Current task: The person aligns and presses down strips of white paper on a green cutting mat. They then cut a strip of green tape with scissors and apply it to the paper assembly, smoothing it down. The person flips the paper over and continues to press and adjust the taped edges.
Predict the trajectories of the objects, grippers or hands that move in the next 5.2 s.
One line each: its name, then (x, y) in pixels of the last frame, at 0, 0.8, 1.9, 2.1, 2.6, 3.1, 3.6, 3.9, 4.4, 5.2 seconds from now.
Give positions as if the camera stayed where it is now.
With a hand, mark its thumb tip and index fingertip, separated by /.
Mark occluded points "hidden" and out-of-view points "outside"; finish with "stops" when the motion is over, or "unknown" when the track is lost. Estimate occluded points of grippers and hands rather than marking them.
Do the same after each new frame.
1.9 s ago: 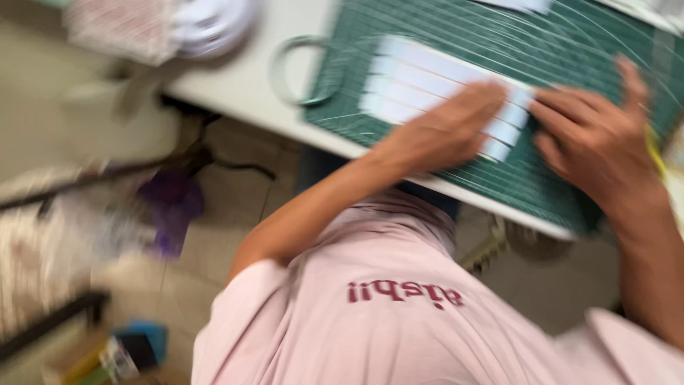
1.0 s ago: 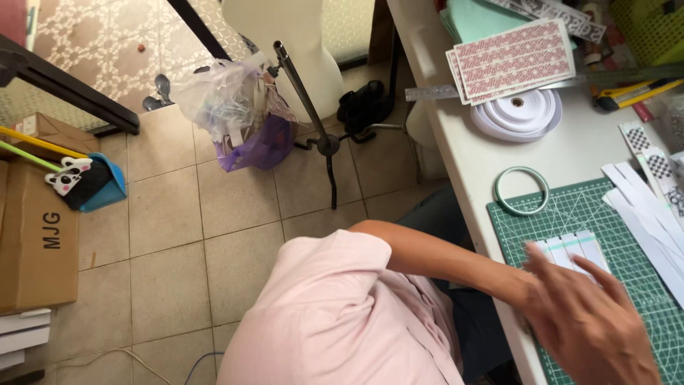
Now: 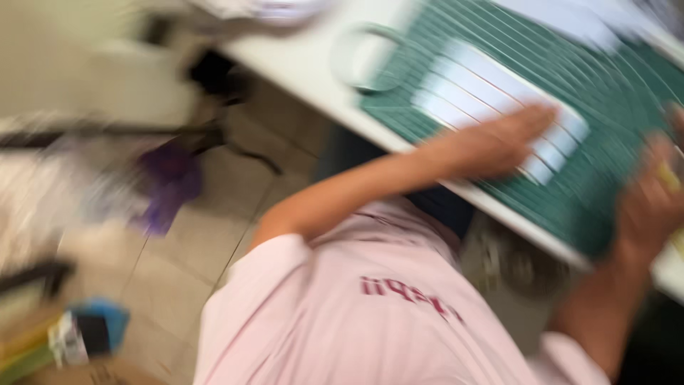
left hand: (519, 156)/(535, 125) (544, 170)/(564, 138) (540, 167)/(566, 139) (539, 169)/(563, 141) (533, 164)/(563, 140) (532, 163)/(563, 140) (529, 164)/(562, 142) (531, 164)/(565, 140) (531, 166)/(566, 142) (536, 164)/(572, 141)
right hand: (646, 140)/(652, 115) (594, 157)/(591, 141) (577, 183)/(573, 157) (582, 174)/(576, 156) (581, 186)/(570, 169) (570, 185)/(564, 173) (561, 192)/(555, 178) (557, 196)/(552, 182) (559, 198)/(552, 186) (548, 216)/(541, 197)

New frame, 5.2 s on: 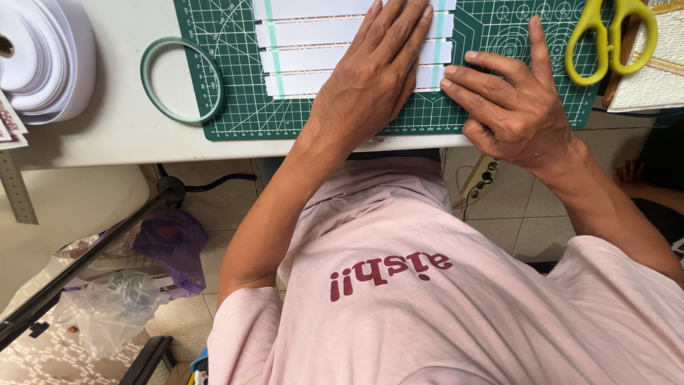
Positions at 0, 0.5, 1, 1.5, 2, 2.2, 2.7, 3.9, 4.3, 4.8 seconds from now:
right hand: (470, 105)/(448, 91) (476, 92)/(445, 73) (464, 80)/(437, 62) (480, 78)/(447, 57) (468, 82)/(439, 65) (464, 88)/(436, 70) (461, 86)/(433, 66) (462, 105)/(431, 89) (468, 114)/(429, 94) (479, 109)/(441, 92)

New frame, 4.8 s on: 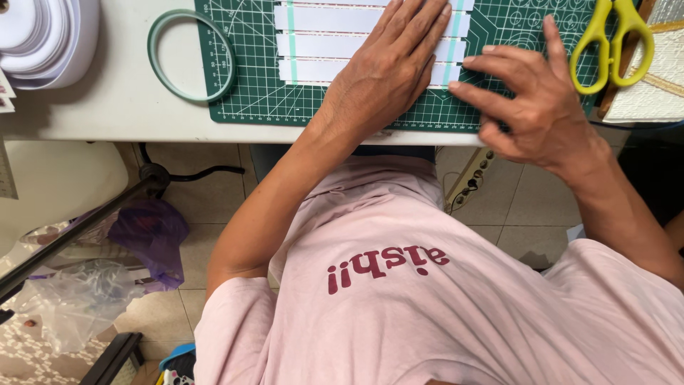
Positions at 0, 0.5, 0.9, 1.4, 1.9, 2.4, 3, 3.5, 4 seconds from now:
right hand: (488, 115)/(454, 94) (479, 123)/(451, 100) (467, 129)/(445, 99) (477, 118)/(459, 84) (467, 112)/(452, 77) (466, 115)/(452, 78) (469, 92)/(460, 51) (471, 87)/(460, 51) (473, 84)/(462, 50)

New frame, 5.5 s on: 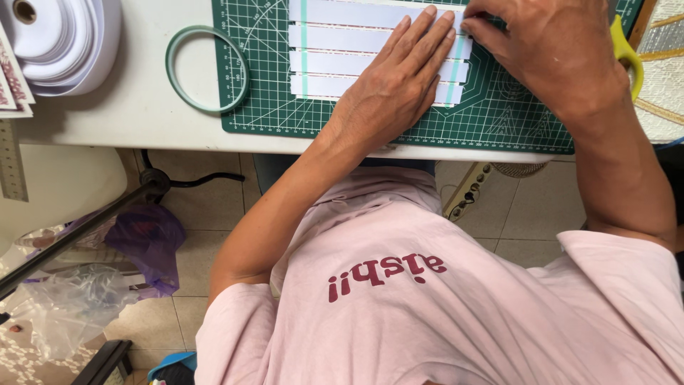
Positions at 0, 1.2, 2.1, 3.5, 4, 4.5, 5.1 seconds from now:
right hand: (481, 29)/(484, 13) (464, 31)/(488, 22) (460, 34)/(486, 22) (457, 59)/(474, 48) (458, 62)/(472, 55) (450, 82)/(462, 72) (450, 83)/(462, 72)

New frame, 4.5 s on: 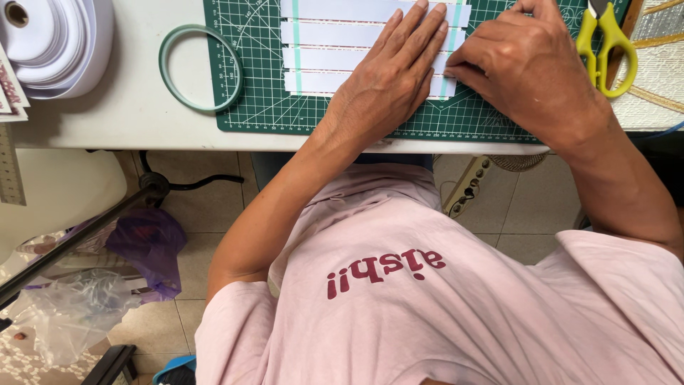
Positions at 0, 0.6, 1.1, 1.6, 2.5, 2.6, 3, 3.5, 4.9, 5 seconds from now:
left hand: (432, 70)/(445, 25) (435, 69)/(446, 24) (433, 67)/(446, 22) (434, 67)/(445, 21) (435, 68)/(445, 20) (435, 69)/(445, 22) (437, 69)/(446, 22) (435, 68)/(448, 22) (331, 26)/outside (293, 18)/outside
right hand: (451, 74)/(463, 64) (451, 76)/(463, 64) (450, 77)/(467, 69) (445, 76)/(460, 70) (450, 98)/(456, 89) (450, 99)/(456, 90) (456, 73)/(462, 65) (493, 43)/(473, 11) (474, 64)/(486, 26) (477, 63)/(488, 25)

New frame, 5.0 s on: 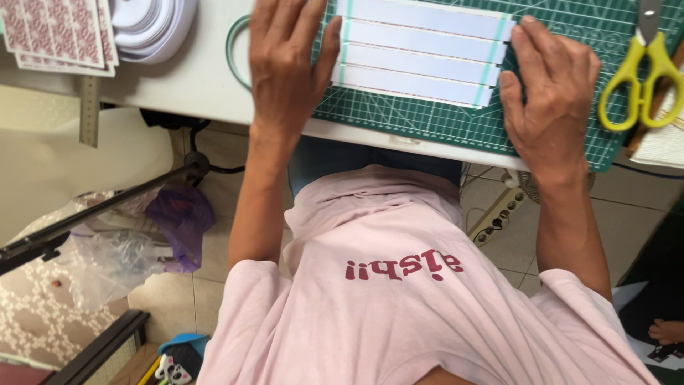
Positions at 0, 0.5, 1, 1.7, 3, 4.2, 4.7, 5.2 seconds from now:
green tape roll: (252, 53) (252, 53) (252, 53) (252, 53) (252, 53) (331, 1) (325, 4) (344, 18)
left hand: (340, 23)/outside (374, 96)/(337, 17) (447, 127)/(424, 29) (447, 122)/(424, 28) (435, 118)/(418, 52) (317, 65)/(321, 42) (277, 28)/(311, 8) (277, 21)/(306, 10)
right hand: (507, 72)/(519, 38) (522, 81)/(534, 47) (510, 76)/(526, 46) (512, 83)/(528, 48) (506, 80)/(525, 28) (390, 59)/(379, 48) (344, 50)/(340, 25) (351, 84)/(363, 34)

